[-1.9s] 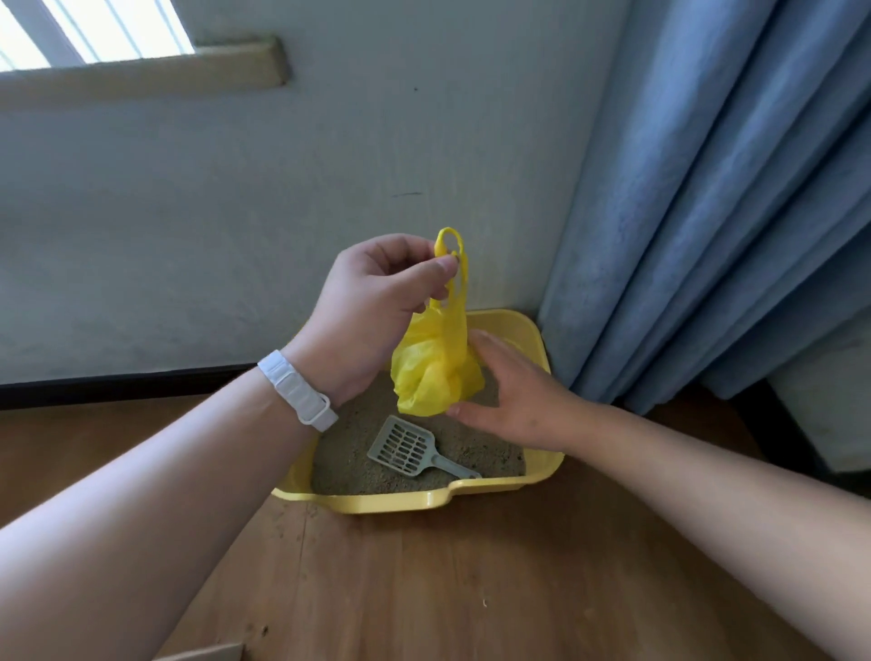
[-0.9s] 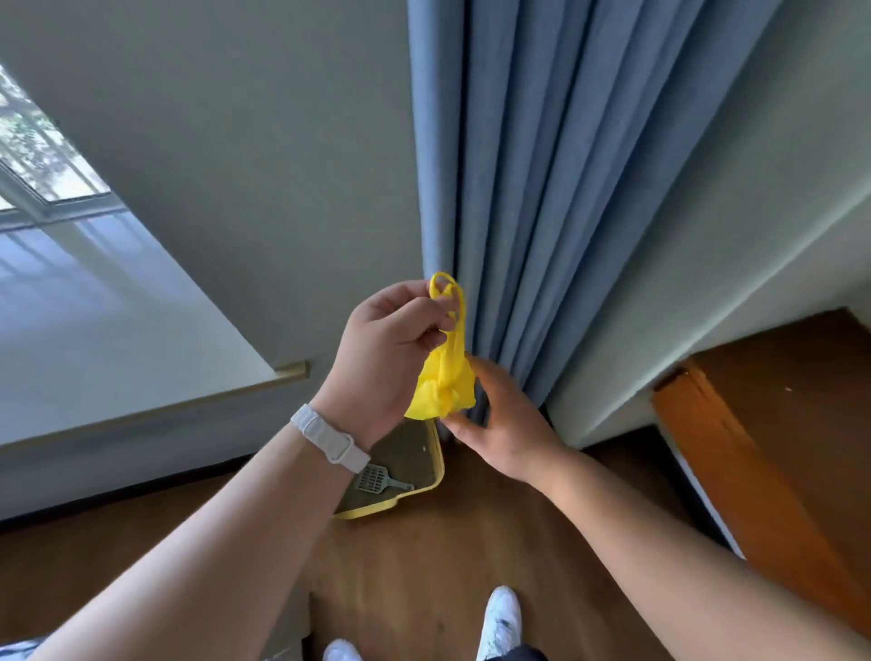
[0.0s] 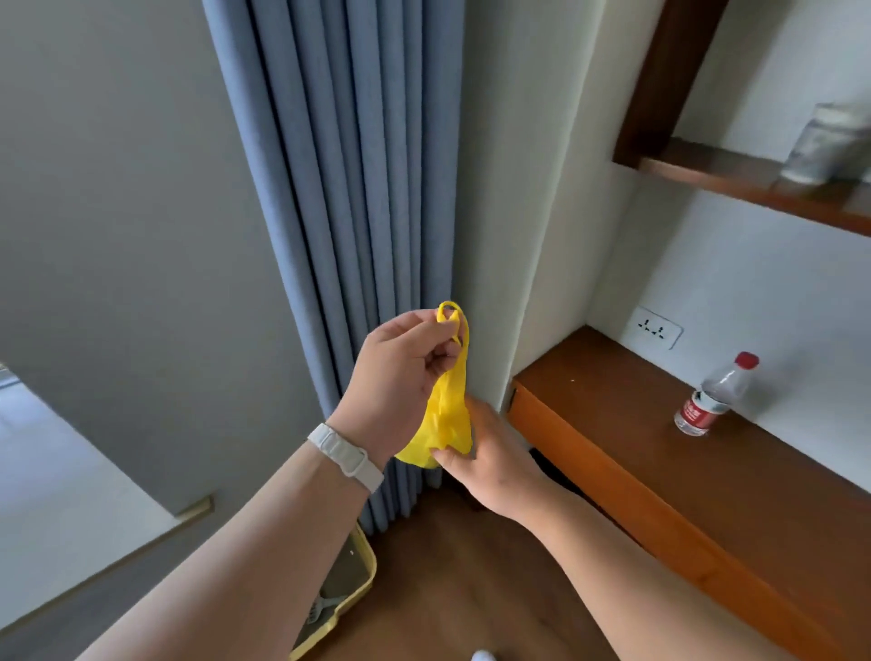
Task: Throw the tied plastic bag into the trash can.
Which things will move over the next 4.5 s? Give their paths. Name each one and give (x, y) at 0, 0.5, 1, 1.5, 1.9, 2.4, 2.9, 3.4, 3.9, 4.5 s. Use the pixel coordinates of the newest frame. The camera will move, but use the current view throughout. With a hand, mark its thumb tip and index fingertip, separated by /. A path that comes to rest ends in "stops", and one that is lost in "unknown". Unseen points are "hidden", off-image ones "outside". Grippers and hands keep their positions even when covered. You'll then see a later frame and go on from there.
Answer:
small yellow plastic bag: (444, 416) (575, 474) outside hidden hidden hidden hidden hidden hidden hidden
left hand: (452, 325)/(459, 325) (657, 391)/(674, 394) unknown
right hand: (434, 445)/(445, 395) (572, 517)/(593, 460) outside unknown

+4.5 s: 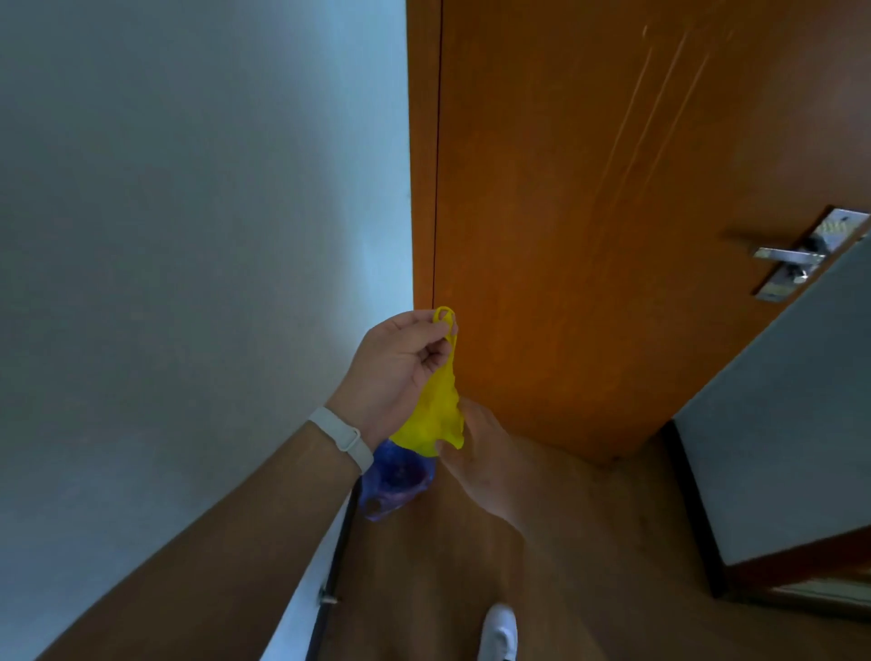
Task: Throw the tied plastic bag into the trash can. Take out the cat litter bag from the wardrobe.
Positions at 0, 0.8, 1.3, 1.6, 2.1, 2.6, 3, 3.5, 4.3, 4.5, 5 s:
small yellow plastic bag: (434, 409) (402, 356) (410, 398) (406, 429) (406, 473) (406, 473) (406, 473) (406, 473) hidden hidden hidden
left hand: (445, 326)/(455, 319) (414, 267)/(419, 259) (406, 345)/(412, 334) (406, 399)/(407, 393) (400, 454)/(392, 449) (408, 391)/(404, 395) (429, 348)/(425, 333) (534, 325)/(538, 304) outside outside outside
right hand: (436, 441)/(447, 396) (415, 351)/(413, 340) (410, 392)/(408, 386) (415, 425)/(416, 415) (428, 442)/(428, 436) (427, 395)/(429, 388) (465, 342)/(471, 329) (605, 331)/(614, 319) outside outside outside

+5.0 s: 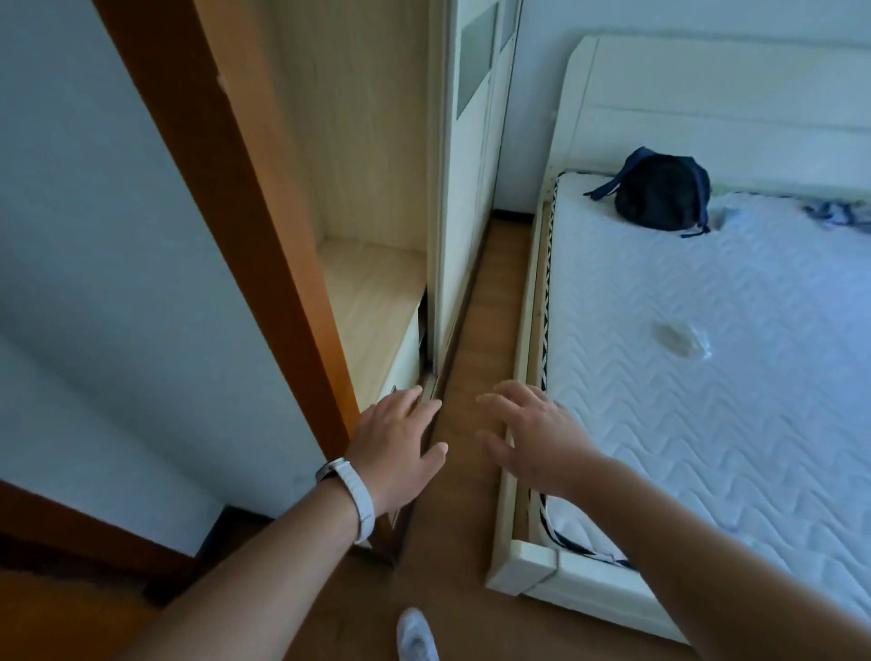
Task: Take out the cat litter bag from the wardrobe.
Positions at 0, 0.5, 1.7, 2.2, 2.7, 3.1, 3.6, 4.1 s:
white printed cat litter bag: hidden hidden (206, 339) (206, 339) (206, 339) (206, 339) (215, 323) (264, 287)
left hand: (447, 435)/(439, 392) (480, 325)/(473, 300) (357, 270)/(339, 262) (309, 280)/(286, 278) (205, 288)/(182, 303) (149, 325)/(129, 344) (169, 314)/(180, 313) (221, 265)/(231, 269)
right hand: (476, 429)/(474, 392) (511, 325)/(517, 302) (369, 240)/(360, 231) (326, 247)/(311, 240) (259, 262)/(246, 262) (213, 274)/(220, 276) (229, 279)/(238, 283) (253, 236)/(264, 235)

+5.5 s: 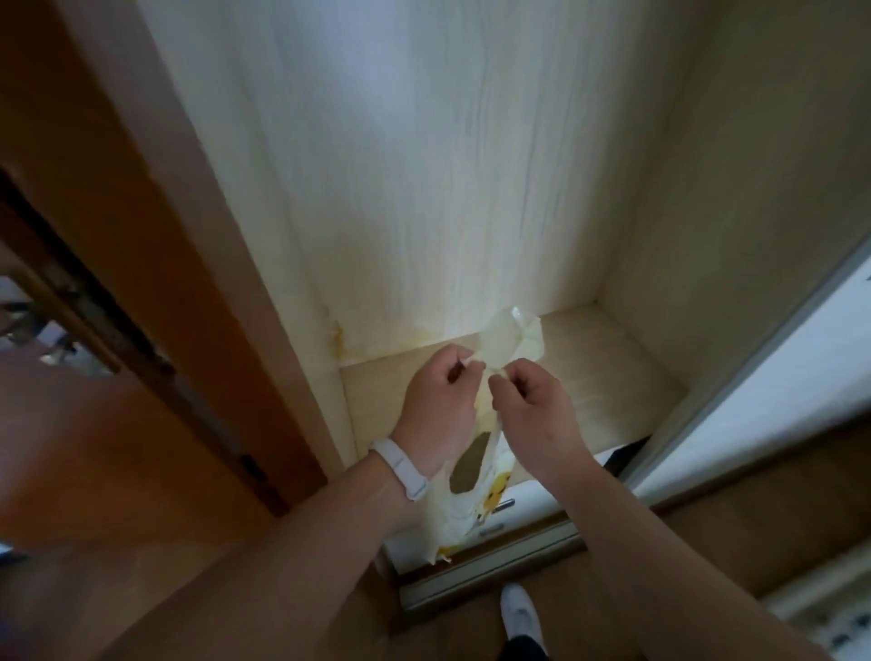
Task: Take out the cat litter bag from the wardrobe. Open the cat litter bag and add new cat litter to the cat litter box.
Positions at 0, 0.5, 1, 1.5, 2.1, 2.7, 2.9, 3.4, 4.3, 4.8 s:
white printed cat litter bag: (476, 450) (335, 652) outside outside hidden hidden hidden hidden hidden hidden
left hand: (477, 357)/(484, 366) (306, 492)/(319, 513) outside outside unknown
right hand: (496, 380)/(514, 405) (325, 554)/(348, 592) outside outside unknown

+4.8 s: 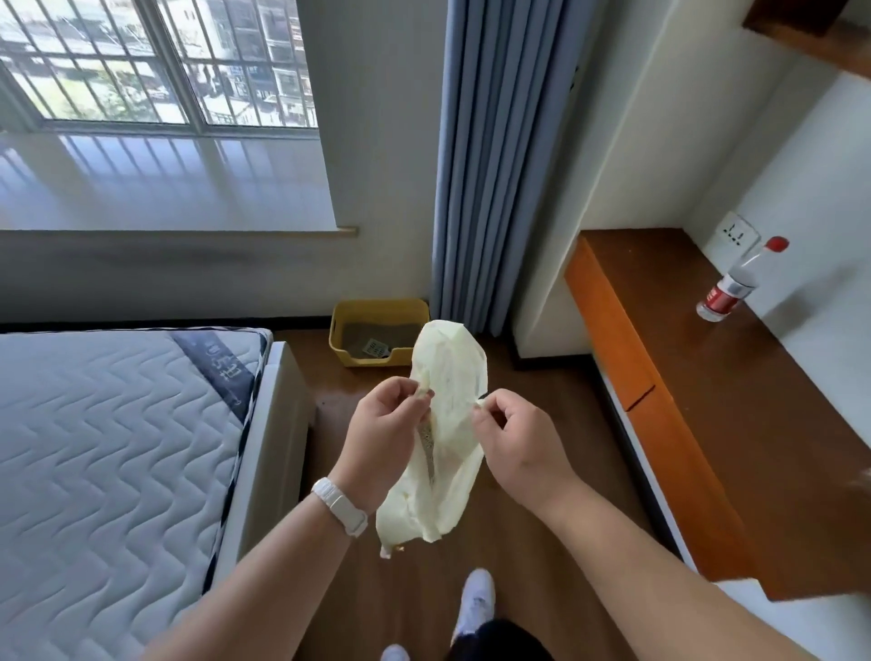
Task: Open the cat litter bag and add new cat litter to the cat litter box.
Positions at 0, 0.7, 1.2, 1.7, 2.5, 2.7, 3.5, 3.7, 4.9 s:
white printed cat litter bag: (438, 439) (450, 275) (417, 213) (384, 224) (399, 306) (401, 317) (408, 327) (405, 328) (401, 338)
left hand: (425, 395)/(434, 401) (425, 252)/(431, 254) (399, 204)/(402, 203) (373, 210)/(379, 208) (389, 301)/(394, 300) (396, 309)/(401, 309) (407, 319)/(407, 319) (404, 318)/(400, 322) (412, 341)/(401, 331)
right hand: (475, 405)/(486, 433) (459, 246)/(468, 261) (435, 200)/(441, 211) (399, 214)/(404, 223) (405, 301)/(409, 307) (406, 309)/(408, 314) (407, 320)/(414, 321) (407, 325)/(406, 320) (410, 333)/(407, 332)

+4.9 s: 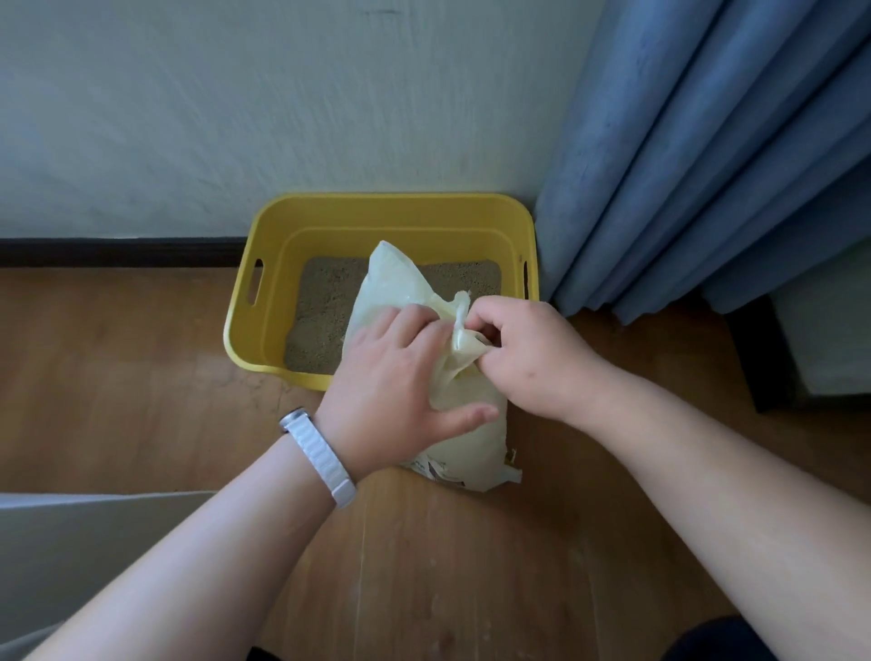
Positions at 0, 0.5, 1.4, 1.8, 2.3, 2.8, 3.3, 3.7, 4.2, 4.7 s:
white printed cat litter bag: (442, 379) (436, 389) (416, 377) (424, 378) (418, 384) (402, 356) (418, 376) (426, 355) (451, 341) (463, 329)
left hand: (492, 406)/(442, 341) (414, 370)/(422, 365) (452, 398)/(399, 346) (434, 368)/(398, 368) (396, 335)/(359, 365) (413, 357)/(347, 318) (437, 377)/(412, 370) (413, 328)/(385, 355) (435, 315)/(428, 327) (511, 351)/(455, 296)
right hand: (483, 352)/(470, 355) (444, 364)/(453, 343) (435, 367)/(466, 387) (427, 359)/(455, 379) (463, 375)/(469, 356) (443, 360)/(481, 385) (415, 370)/(440, 390) (445, 334)/(455, 302) (481, 296)/(515, 327) (481, 308)/(479, 331)

